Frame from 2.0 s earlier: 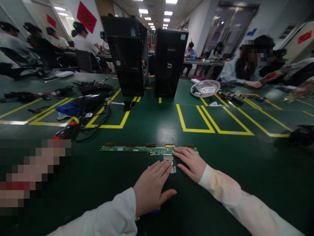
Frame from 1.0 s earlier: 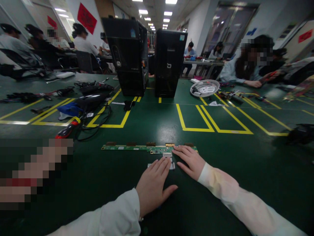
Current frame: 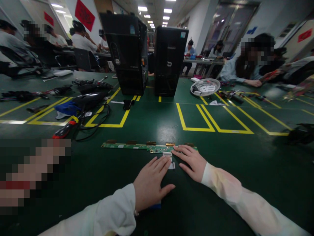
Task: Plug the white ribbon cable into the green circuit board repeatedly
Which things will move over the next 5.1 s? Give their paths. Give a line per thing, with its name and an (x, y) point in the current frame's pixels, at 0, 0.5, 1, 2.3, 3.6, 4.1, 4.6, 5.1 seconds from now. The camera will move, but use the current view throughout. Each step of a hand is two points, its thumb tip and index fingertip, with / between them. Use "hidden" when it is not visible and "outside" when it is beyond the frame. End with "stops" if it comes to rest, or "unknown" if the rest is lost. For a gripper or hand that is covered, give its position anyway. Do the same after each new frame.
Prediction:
long green circuit board: (150, 147) (150, 146) (150, 145) (151, 146) (148, 155) stops
white ribbon cable: (156, 177) (156, 176) (155, 174) (155, 175) (154, 186) (154, 186) (154, 188) (154, 189)
left hand: (175, 187)/(172, 160) (174, 186)/(173, 160) (172, 185)/(172, 160) (177, 184)/(174, 161) (176, 200)/(173, 174) (172, 201)/(174, 172) (176, 208)/(174, 173) (179, 211)/(172, 175)
right hand: (180, 164)/(172, 151) (180, 164)/(172, 151) (181, 164)/(172, 152) (180, 164)/(172, 152) (183, 171)/(172, 162) (185, 172)/(173, 164) stops

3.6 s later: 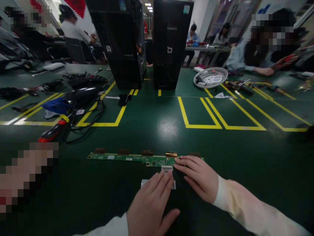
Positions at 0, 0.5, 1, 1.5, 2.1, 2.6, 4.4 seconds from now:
long green circuit board: (146, 158) (149, 154) (148, 156) (147, 157) (146, 163) (144, 174) hidden
white ribbon cable: (153, 195) (153, 197) (154, 198) (154, 198) (153, 195) (153, 204) hidden
left hand: (179, 213)/(175, 180) (173, 212)/(176, 178) (178, 220)/(177, 179) (182, 224)/(174, 181) (182, 220)/(175, 179) (166, 191)/(167, 169) (119, 199)/(119, 179)

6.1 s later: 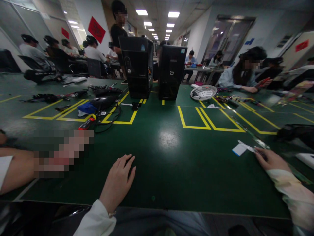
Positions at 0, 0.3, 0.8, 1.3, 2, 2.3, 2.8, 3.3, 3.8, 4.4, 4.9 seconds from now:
long green circuit board: (257, 140) (257, 140) (257, 140) (257, 140) (254, 139) (254, 142) (253, 143) (252, 144) (237, 141) (189, 140) (165, 146)
white ribbon cable: (244, 146) (221, 150) (156, 175) (146, 175) stops
right hand: (255, 153)/(254, 150) (234, 155)/(228, 149) (172, 177)/(165, 165) (177, 158)/(172, 147) (247, 139)/(256, 140) (250, 139)/(255, 142) (237, 139)/(239, 137) (246, 137)/(245, 138) (227, 140)/(230, 136) (182, 147)/(181, 139) (155, 158)/(156, 147)

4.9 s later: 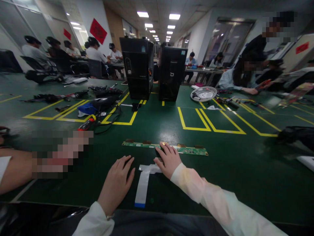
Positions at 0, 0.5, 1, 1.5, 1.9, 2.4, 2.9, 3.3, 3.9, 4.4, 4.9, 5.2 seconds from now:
long green circuit board: (164, 147) (162, 148) (160, 148) (154, 147) (153, 145) (154, 142) stops
white ribbon cable: (145, 177) (145, 177) (145, 177) (145, 177) (150, 178) (157, 173) (158, 171) stops
left hand: (134, 169)/(134, 158) (134, 169)/(134, 158) (134, 169)/(134, 158) (134, 169)/(134, 158) (155, 183)/(160, 168) (175, 179)/(173, 164) (175, 175)/(174, 162) (177, 175)/(173, 162) (176, 175)/(174, 161) (175, 174)/(174, 161) (172, 170)/(174, 160) (171, 170)/(173, 160)
right hand: (154, 159)/(156, 148) (180, 153)/(175, 146) (186, 167)/(180, 153) (176, 161)/(171, 151) (178, 155)/(172, 152) (180, 157)/(173, 151) (180, 157)/(172, 151) (180, 157)/(172, 151) (180, 158)/(172, 151) (181, 160)/(173, 151) stops

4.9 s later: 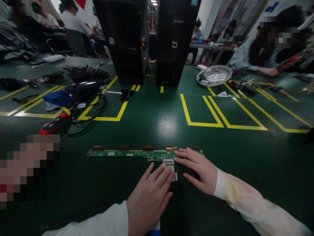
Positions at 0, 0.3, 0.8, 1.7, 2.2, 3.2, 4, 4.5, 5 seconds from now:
long green circuit board: (146, 154) (147, 153) (147, 153) (146, 154) (146, 155) (148, 154) (149, 204) outside (167, 231)
white ribbon cable: (155, 189) (155, 189) (154, 189) (154, 188) (154, 188) (154, 188) (153, 189) (151, 187) (165, 181)
left hand: (173, 191)/(176, 173) (172, 192)/(175, 173) (176, 198)/(175, 174) (180, 198)/(175, 172) (178, 196)/(174, 172) (177, 196)/(175, 172) (156, 186)/(157, 166) (110, 191)/(112, 172) (113, 189)/(116, 172)
right hand: (186, 174)/(175, 160) (185, 174)/(175, 160) (185, 173)/(174, 159) (185, 175)/(175, 160) (185, 175)/(174, 160) (185, 176)/(174, 160) (183, 175)/(174, 161) (182, 171)/(172, 163) (185, 180)/(175, 164)

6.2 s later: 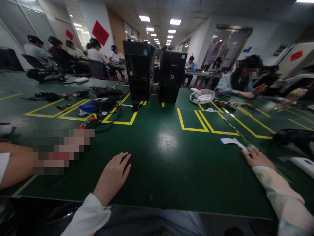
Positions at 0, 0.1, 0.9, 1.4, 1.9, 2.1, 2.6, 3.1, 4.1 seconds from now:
long green circuit board: (244, 140) (247, 141) (251, 140) stops
white ribbon cable: (235, 141) (236, 140) (237, 141) (223, 140) (160, 158) (140, 175) (135, 180) stops
right hand: (243, 150)/(248, 147) (245, 148)/(249, 146) (245, 145)/(248, 146) (231, 148)/(233, 145) (173, 161)/(168, 151) (154, 176)/(148, 163) (188, 138)/(188, 129) (249, 142)/(253, 144) (246, 152)/(254, 150)

